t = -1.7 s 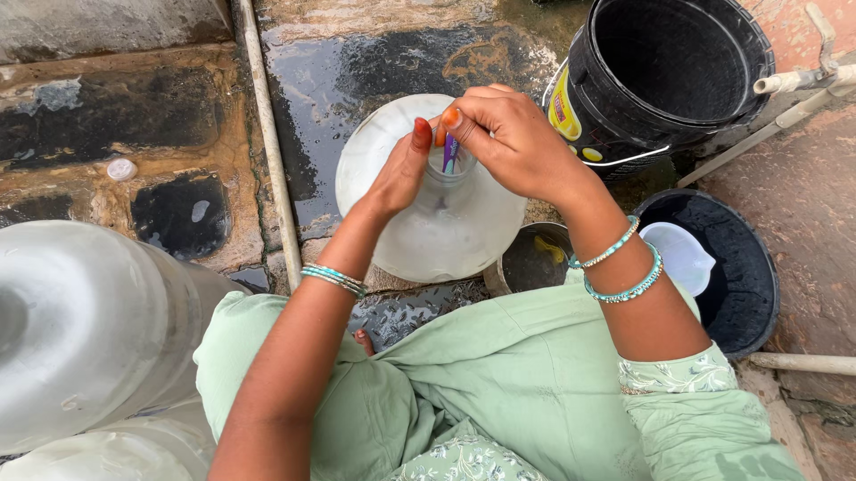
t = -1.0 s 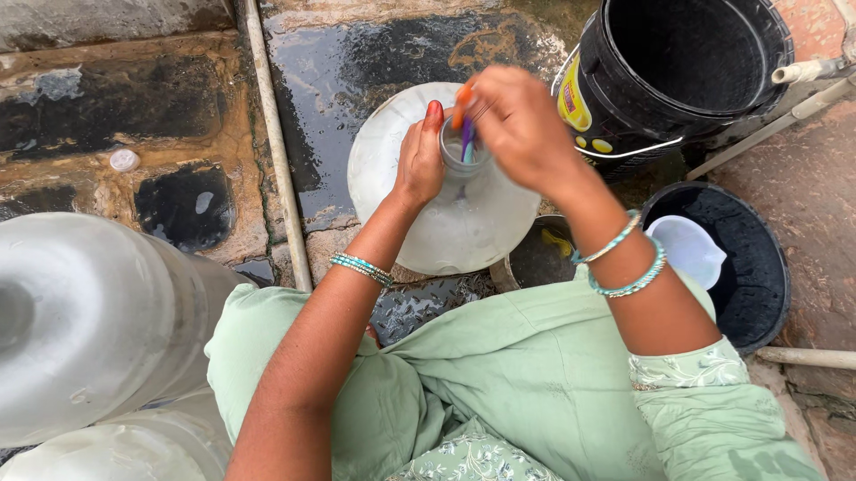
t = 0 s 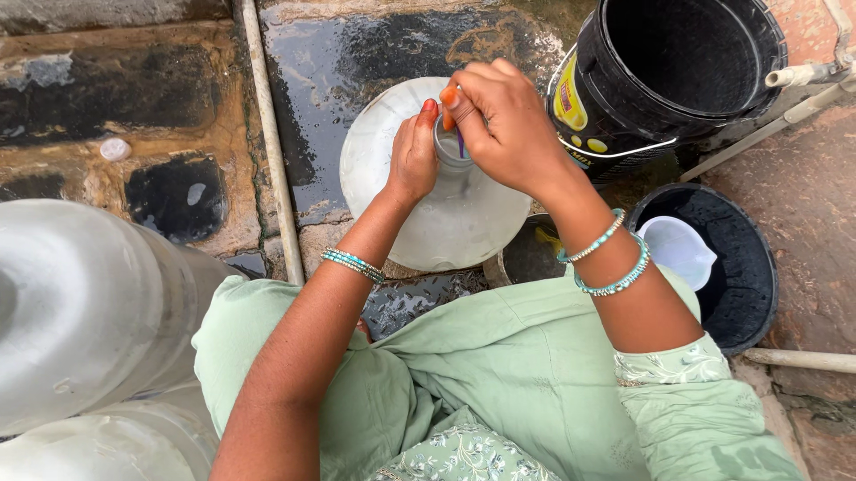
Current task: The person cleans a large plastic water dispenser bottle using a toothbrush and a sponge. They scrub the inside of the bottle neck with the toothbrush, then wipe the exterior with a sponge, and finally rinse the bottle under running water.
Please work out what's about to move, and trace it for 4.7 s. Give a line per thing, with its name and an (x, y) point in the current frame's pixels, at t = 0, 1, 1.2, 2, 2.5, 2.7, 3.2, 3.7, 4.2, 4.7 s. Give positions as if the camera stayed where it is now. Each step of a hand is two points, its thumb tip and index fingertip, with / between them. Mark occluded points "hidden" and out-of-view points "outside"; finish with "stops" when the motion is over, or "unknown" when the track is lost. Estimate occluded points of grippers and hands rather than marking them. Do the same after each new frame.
purple and teal toothbrush: (460, 139) (468, 135) (468, 151) (514, 143) (463, 127) (473, 138) (468, 157) (472, 120) (472, 124) (470, 129)
large translucent plastic water bottle: (437, 175) (438, 175) (439, 178) (453, 180) (420, 174) (424, 176) (435, 178) (423, 164) (427, 167) (422, 171)
left hand: (426, 101)/(443, 120) (427, 110)/(460, 120) (430, 107)/(442, 141) (504, 178)/(462, 116) (459, 191)/(465, 116) (457, 202)/(469, 123) (450, 196)/(477, 142) (438, 172)/(462, 118) (443, 179)/(467, 120) (443, 181)/(464, 125)
right hand: (446, 91)/(458, 116) (468, 115)/(475, 128) (451, 119)/(457, 121) (536, 111)/(545, 130) (483, 87)/(467, 110) (477, 92)/(471, 121) (457, 123)/(464, 126) (497, 79)/(474, 100) (471, 74)/(468, 100) (481, 68)/(481, 89)

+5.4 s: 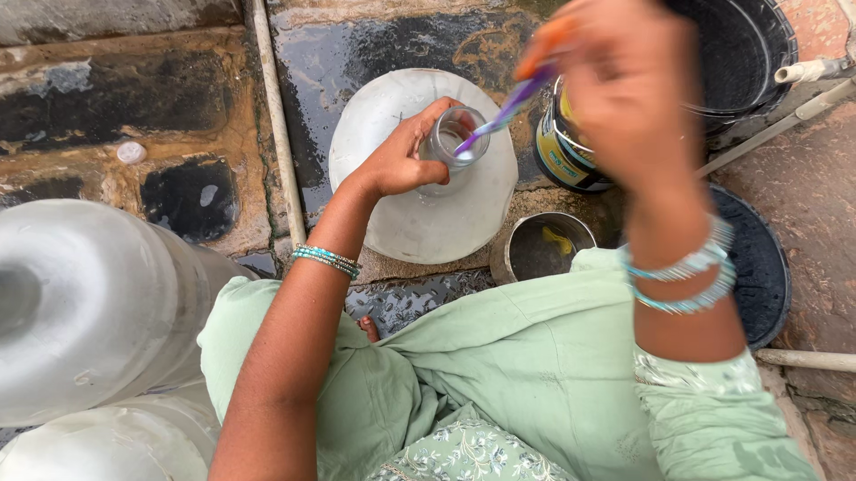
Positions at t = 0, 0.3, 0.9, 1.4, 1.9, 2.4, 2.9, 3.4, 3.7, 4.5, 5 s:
purple and teal toothbrush: (510, 110) (474, 121) (455, 126) (465, 132) (462, 131) (465, 127) (499, 115) (425, 146) (468, 118) (485, 141) (477, 135)
left hand: (441, 177)/(468, 132) (441, 179)/(468, 126) (444, 175)/(468, 104) (445, 179)/(469, 126) (442, 178)/(466, 130) (444, 178)/(470, 126) (442, 176)/(467, 131) (453, 182)/(472, 132) (452, 175)/(477, 116) (465, 206)/(460, 111) (481, 181)/(445, 109)
right hand: (571, 52)/(549, 82) (487, 73)/(470, 79) (456, 101)/(450, 101) (466, 86)/(466, 102) (460, 96)/(459, 115) (477, 86)/(477, 106) (559, 49)/(538, 72) (449, 141)/(450, 137) (475, 68)/(473, 87) (487, 118)/(486, 121) (476, 112)/(475, 113)

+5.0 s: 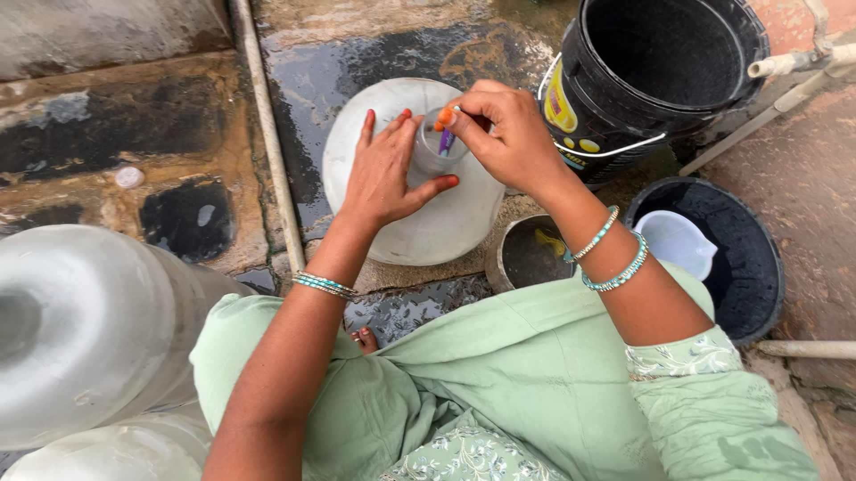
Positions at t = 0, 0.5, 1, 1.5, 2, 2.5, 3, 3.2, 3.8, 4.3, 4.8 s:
purple and teal toothbrush: (447, 138) (454, 114) (450, 153) (492, 126) (493, 127) (488, 118) (473, 123) (526, 100) (494, 122) stops
large translucent plastic water bottle: (416, 170) (403, 173) (417, 182) (408, 180) (400, 182) (421, 173) (416, 171) (420, 173) (412, 176) (414, 171) (414, 168)
left hand: (458, 183)/(419, 116) (439, 178)/(426, 103) (449, 211)/(462, 127) (449, 206)/(457, 134) (438, 209)/(447, 138) (458, 190)/(447, 114) (462, 188)/(452, 110) (458, 195)/(462, 102) (449, 195)/(455, 111) (449, 189)/(456, 114) (454, 196)/(442, 111)
right hand: (443, 116)/(444, 117) (481, 83)/(467, 93) (450, 129)/(452, 139) (540, 58)/(518, 80) (544, 65)/(524, 94) (527, 61)/(511, 87) (483, 75)/(477, 97) (586, 15)/(559, 44) (543, 67)/(529, 91) (528, 62)/(517, 83) (555, 59)/(535, 85)

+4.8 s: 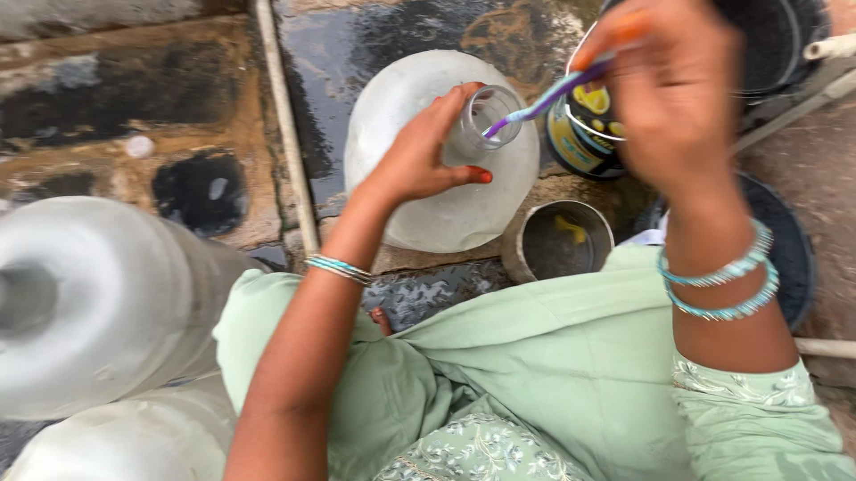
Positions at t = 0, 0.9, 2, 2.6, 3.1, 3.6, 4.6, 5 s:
purple and teal toothbrush: (548, 98) (527, 83) (497, 166) (488, 103) (500, 154) (558, 122) (505, 109) (490, 121)
large translucent plastic water bottle: (444, 150) (446, 151) (457, 167) (437, 144) (439, 170) (441, 161) (449, 148) (445, 151)
left hand: (485, 181)/(478, 88) (477, 178)/(468, 93) (475, 204)/(504, 141) (495, 141)/(474, 75) (467, 210)/(505, 140) (463, 192)/(497, 139) (475, 197)/(475, 88) (484, 186)/(476, 98)
right hand: (631, 32)/(599, 63) (599, 12)/(565, 34) (499, 153)/(506, 144) (506, 98)/(508, 85) (513, 144)/(504, 145) (582, 85)/(572, 89) (525, 67)/(526, 73) (493, 89)/(494, 88)

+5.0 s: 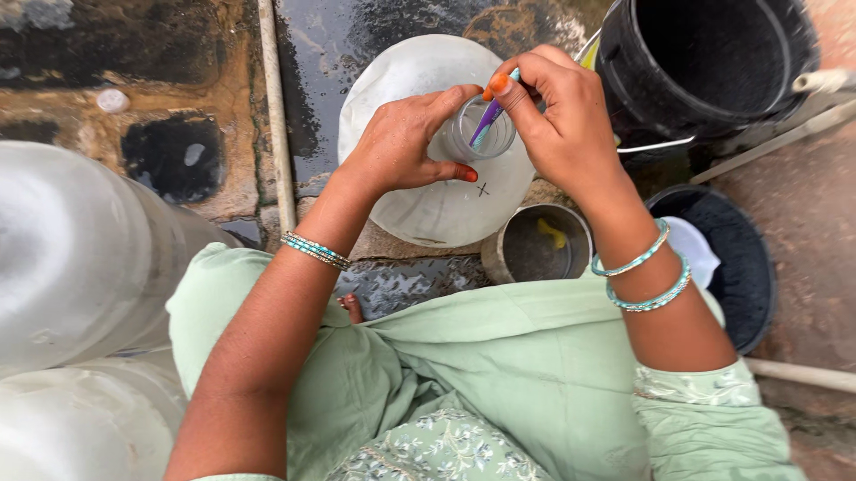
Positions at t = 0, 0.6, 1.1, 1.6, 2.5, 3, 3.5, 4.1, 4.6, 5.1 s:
purple and teal toothbrush: (490, 115) (484, 113) (491, 119) (505, 120) (550, 110) (577, 98) (593, 102) (597, 103) (568, 95) (546, 102)
large translucent plastic water bottle: (439, 140) (422, 143) (430, 142) (446, 142) (447, 140) (447, 140) (447, 141) (449, 140) (441, 142) (439, 146)
left hand: (474, 182)/(477, 90) (473, 176)/(472, 93) (472, 180)/(474, 99) (488, 182)/(482, 103) (489, 177)/(481, 97) (490, 179)/(483, 95) (482, 183)/(481, 102) (486, 181)/(483, 104) (470, 173)/(485, 101) (462, 181)/(490, 110)
right hand: (498, 81)/(498, 80) (488, 88)/(484, 93) (511, 86)/(501, 93) (524, 86)/(513, 93) (604, 86)/(587, 100) (654, 54)/(624, 58) (679, 44)/(636, 67) (665, 41)/(630, 68) (640, 53)/(609, 82) (621, 45)/(592, 65)

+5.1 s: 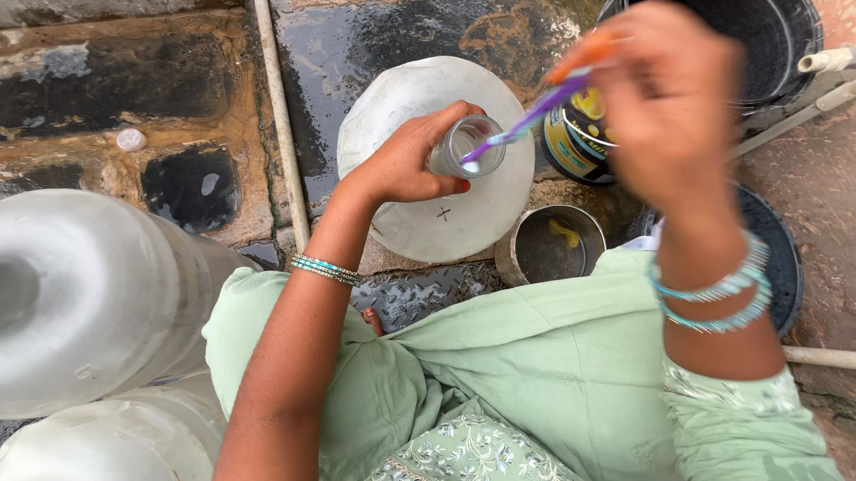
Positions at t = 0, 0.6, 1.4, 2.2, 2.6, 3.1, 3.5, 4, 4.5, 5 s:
purple and teal toothbrush: (535, 112) (553, 124) (480, 146) (504, 164) (478, 145) (534, 130) (507, 153) (504, 150) (505, 153) (502, 161)
large translucent plastic water bottle: (437, 159) (433, 159) (431, 163) (437, 164) (425, 167) (446, 171) stops
left hand: (463, 191)/(484, 120) (456, 192)/(479, 125) (449, 196)/(475, 128) (458, 198)/(482, 132) (464, 185)/(449, 105) (474, 211)/(471, 119) (479, 211)/(472, 117) (488, 196)/(464, 116) stops
right hand: (602, 52)/(577, 73) (618, 63)/(594, 89) (492, 118)/(489, 121) (527, 148)/(533, 147) (484, 116)/(487, 129) (580, 75)/(554, 92) (522, 105)/(517, 116) (511, 108)/(505, 114) (513, 116)/(507, 126) (499, 132)/(507, 138)

